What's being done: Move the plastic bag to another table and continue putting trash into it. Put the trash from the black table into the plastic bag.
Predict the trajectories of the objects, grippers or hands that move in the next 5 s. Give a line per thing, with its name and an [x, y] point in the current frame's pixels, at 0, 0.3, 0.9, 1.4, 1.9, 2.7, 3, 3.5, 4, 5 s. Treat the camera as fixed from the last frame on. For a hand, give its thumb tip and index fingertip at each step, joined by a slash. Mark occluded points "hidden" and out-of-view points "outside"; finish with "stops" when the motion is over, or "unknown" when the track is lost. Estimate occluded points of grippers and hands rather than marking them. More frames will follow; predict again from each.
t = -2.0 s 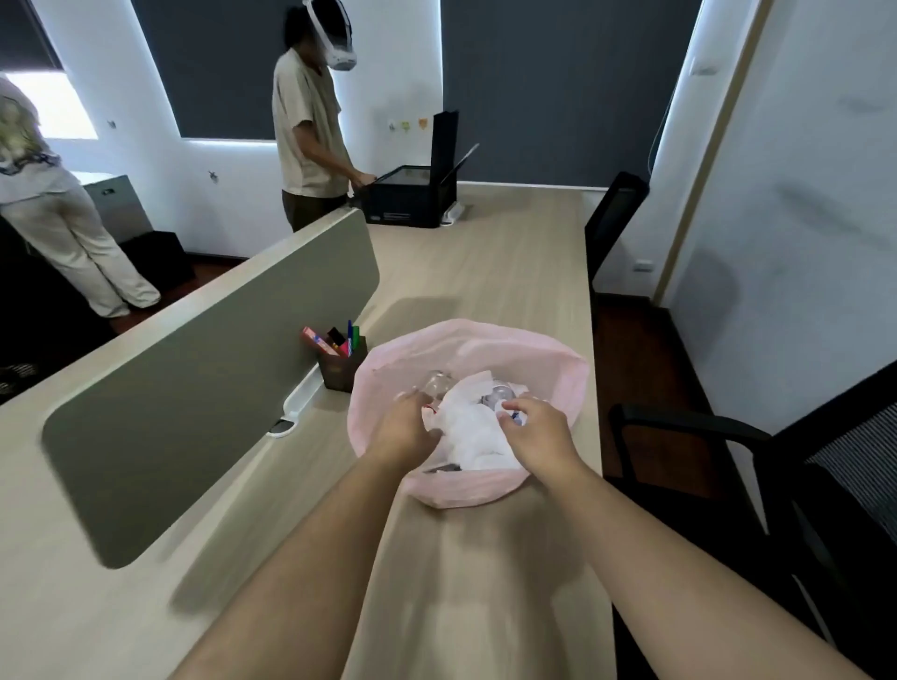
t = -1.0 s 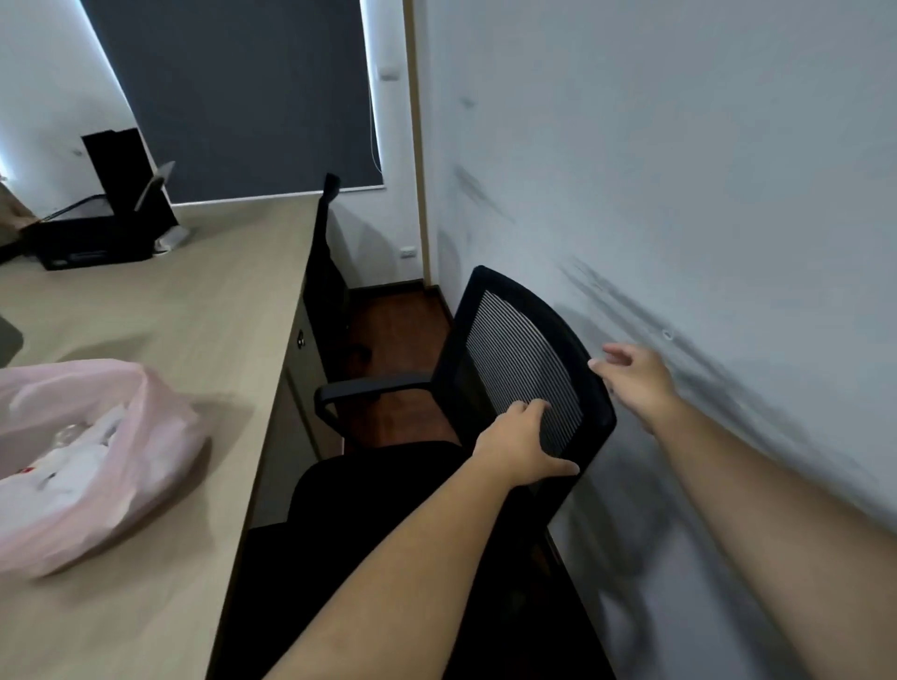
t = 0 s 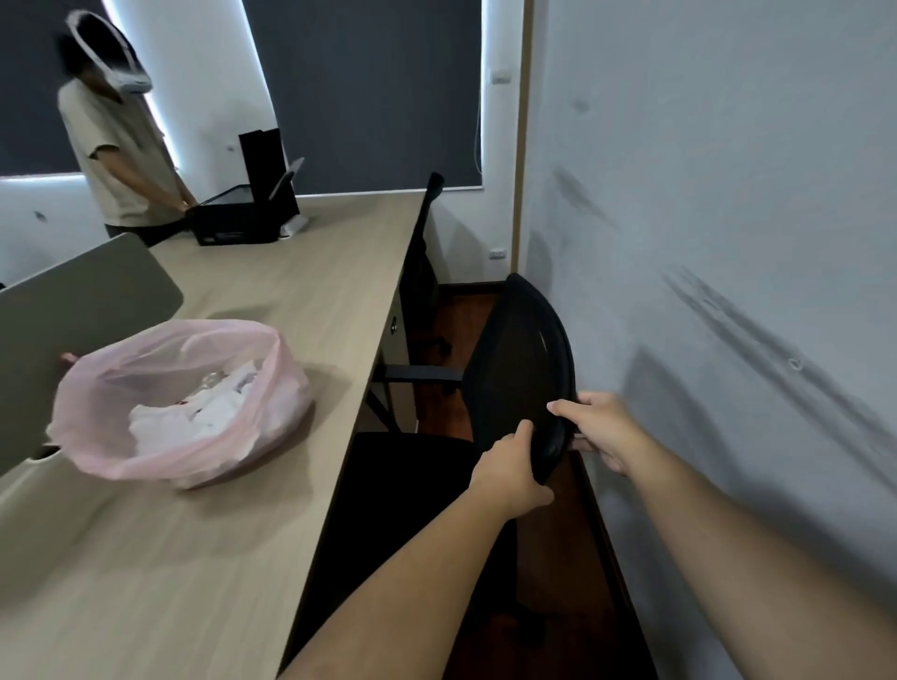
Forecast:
pink plastic bag: [182, 402] [182, 402] [182, 402] [182, 402] [182, 402] [136, 385] [126, 333] hidden hidden hidden
black mesh office chair: [484, 428] [456, 422] [396, 392] [376, 387] [376, 387] [376, 387] [376, 387] [376, 387] hidden hidden
left hand: [550, 496]/[537, 440] [474, 485]/[473, 438] [363, 468]/[369, 422] [321, 461]/[313, 428] [96, 430]/[93, 402] outside/[16, 303] outside/[13, 213] outside unknown
right hand: [547, 406]/[548, 411] [483, 401]/[493, 405] [383, 387]/[407, 388] [360, 341]/[387, 322] [236, 383]/[242, 371] [216, 333]/[225, 283] [193, 296]/[228, 209] unknown

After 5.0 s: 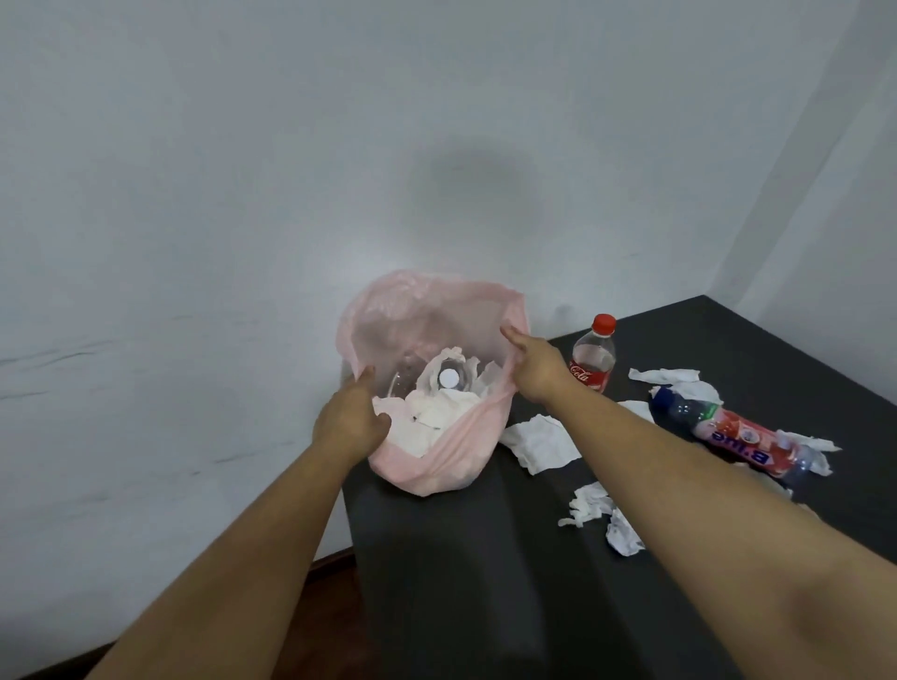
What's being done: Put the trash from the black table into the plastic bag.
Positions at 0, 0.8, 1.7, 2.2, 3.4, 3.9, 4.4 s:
pink plastic bag: [432, 381] [460, 389] [460, 389] [460, 389] [460, 389] [460, 389] [441, 387]
flat white tissue: [541, 443] [541, 443] [492, 259] [469, 411] hidden hidden hidden
crumpled white paper: [622, 530] [627, 523] [553, 283] [499, 395] hidden hidden hidden
red and yellow can: hidden [648, 447] [648, 447] [648, 447] [677, 343] [409, 355] [423, 399]
small white tissue: hidden [709, 526] [709, 526] [709, 526] [742, 358] [476, 370] hidden
left hand: [381, 413]/[370, 363] [594, 490]/[575, 423] [473, 284]/[479, 269] [486, 321]/[487, 296] [658, 392]/[630, 355] [419, 402]/[375, 368] [435, 410]/[403, 378]
right hand: [527, 365]/[505, 325] [635, 519]/[613, 475] [555, 306]/[560, 280] [558, 321]/[552, 315] [719, 364]/[715, 357] [473, 367]/[461, 347] [533, 377]/[528, 359]

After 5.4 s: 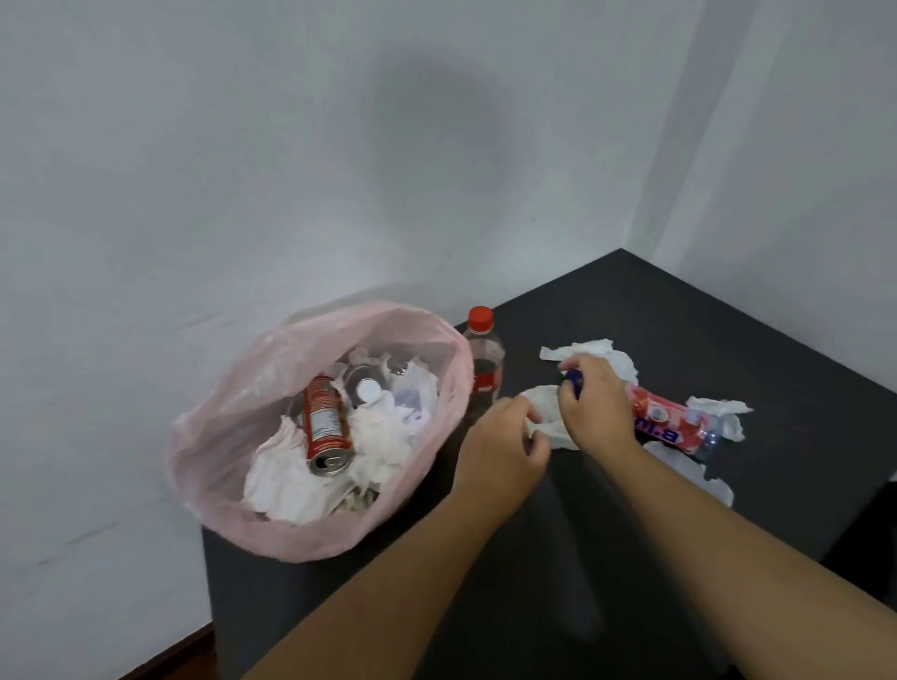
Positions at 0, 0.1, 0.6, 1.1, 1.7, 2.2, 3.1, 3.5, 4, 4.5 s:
pink plastic bag: [322, 428] [322, 428] [322, 428] [322, 428] [322, 428] [339, 427] [360, 419] stops
Coca-Cola bottle with red cap: [482, 365] [482, 365] [480, 368] [535, 351] [229, 310] [356, 431] [369, 394] stops
rounded white tissue: [547, 415] [547, 415] [547, 425] [604, 350] [350, 381] [386, 458] hidden hidden hidden hidden
left hand: [540, 432]/[539, 417] [542, 451]/[509, 408] [516, 402]/[463, 388] [585, 406]/[546, 368] [285, 397]/[241, 374] [346, 482]/[317, 423] [380, 446]/[375, 415] [440, 396]/[434, 381] [621, 388]/[615, 353] [635, 375]/[627, 383]
right hand: [570, 379]/[562, 366] [567, 407]/[560, 388] [566, 458]/[550, 449] [618, 366]/[609, 358] [373, 402]/[363, 386] [456, 386]/[453, 354] [477, 356]/[477, 323] [534, 344]/[521, 331] [751, 416]/[743, 400] [746, 429]/[719, 421]

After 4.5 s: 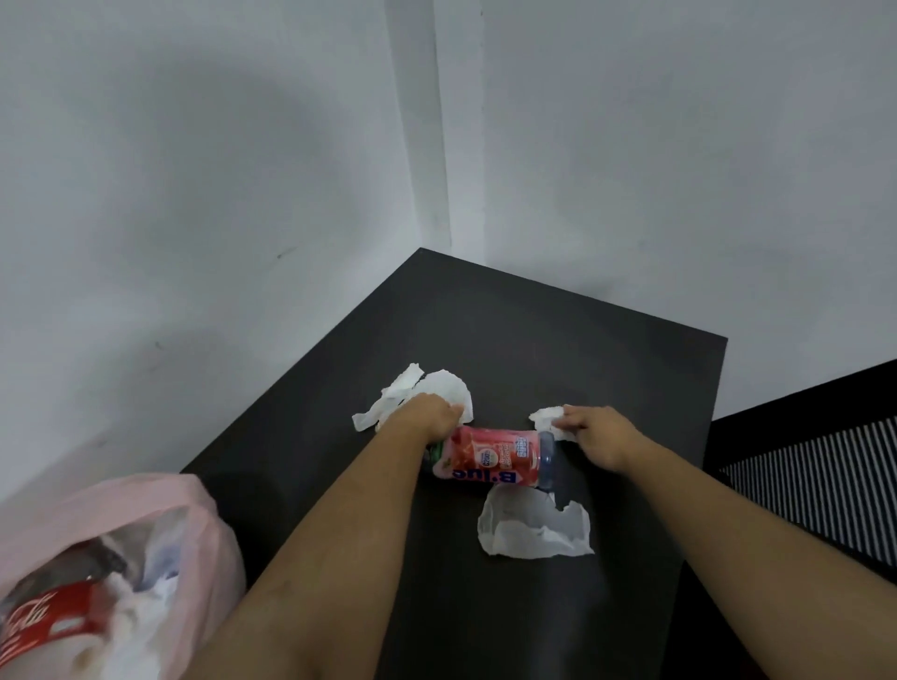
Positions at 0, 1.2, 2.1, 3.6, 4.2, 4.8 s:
blue-capped bottle with pink label: [488, 456] [488, 456] [488, 456] [473, 371] [82, 364] outside
white tissue piece: [443, 393] outside hidden hidden hidden hidden
small crumpled white tissue: [551, 422] outside hidden hidden hidden hidden
narrow white tissue strip: [387, 397] [387, 397] [387, 397] [392, 449] outside outside
large white tissue: [534, 524] [534, 524] [534, 524] [414, 459] outside outside
left hand: [453, 409]/[451, 418] outside [489, 540]/[489, 490] [386, 477]/[391, 475] outside outside
right hand: [578, 425]/[554, 421] outside [510, 431]/[500, 391] [452, 414]/[481, 369] [13, 519]/[105, 388] outside

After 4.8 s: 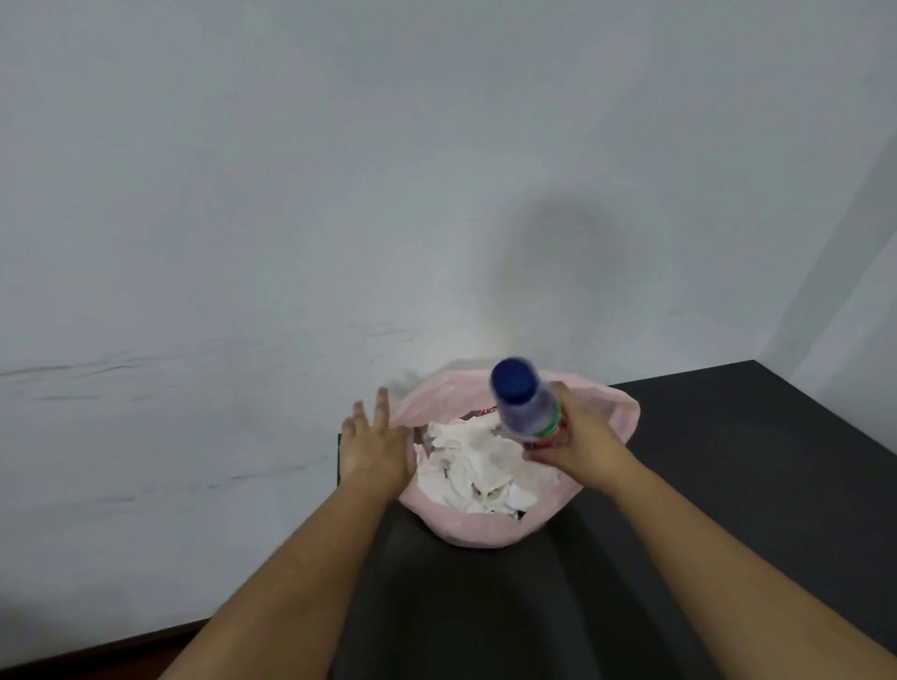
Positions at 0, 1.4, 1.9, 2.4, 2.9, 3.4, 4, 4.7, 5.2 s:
pink plastic bag: [498, 456] [506, 441] [549, 426] [718, 476] [700, 478] stops
blue-capped bottle with pink label: [530, 404] [754, 493] stops
left hand: [410, 445]/[405, 424] [428, 419]/[422, 379] [470, 412]/[474, 348] [647, 458]/[656, 394] [684, 472]/[681, 387] outside outside unknown
right hand: [517, 459]/[529, 395] [600, 436]/[596, 438] [668, 418]/[663, 382] [852, 498]/[853, 459] outside outside unknown

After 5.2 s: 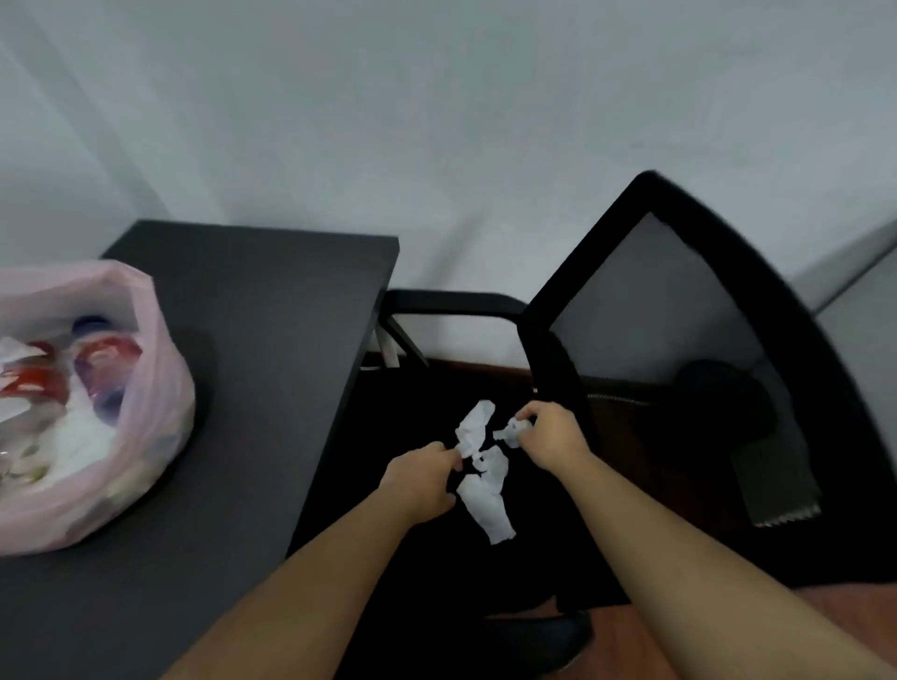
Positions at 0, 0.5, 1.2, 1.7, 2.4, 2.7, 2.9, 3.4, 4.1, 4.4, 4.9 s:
black mesh office chair: [589, 435] [589, 435] [589, 435] [589, 435] [589, 435] [589, 435] [589, 435] [589, 435] [589, 435] [616, 397] [534, 389]
long white tissue: [485, 508] [496, 518] [461, 468] [486, 479] [417, 327] [232, 263] [2, 295] outside hidden hidden hidden
crumpled white paper scrap: [491, 464] [495, 465] [489, 472] [503, 464] [482, 320] [311, 242] [87, 253] hidden hidden hidden hidden
folded white tissue: [474, 426] [474, 426] [474, 426] [490, 426] [417, 328] [235, 265] [9, 295] outside hidden hidden hidden
crumpled white paper wad: [512, 432] [512, 432] [512, 432] [514, 429] [488, 306] [327, 216] [95, 208] hidden hidden hidden hidden
left hand: [456, 490]/[461, 461] [484, 523]/[473, 490] [452, 453]/[447, 447] [477, 450]/[485, 448] [392, 327]/[393, 325] [190, 270]/[187, 270] outside outside [868, 414]/[768, 386] outside/[799, 395] [671, 497]/[642, 441]
right hand: [522, 435]/[518, 422] [499, 477]/[508, 473] [495, 471]/[504, 467] [516, 438]/[515, 428] [504, 321]/[497, 319] [349, 235]/[337, 235] [138, 252]/[120, 250] [55, 332]/[39, 329] [840, 278]/[825, 260] [818, 321]/[798, 323] [664, 336]/[653, 343]

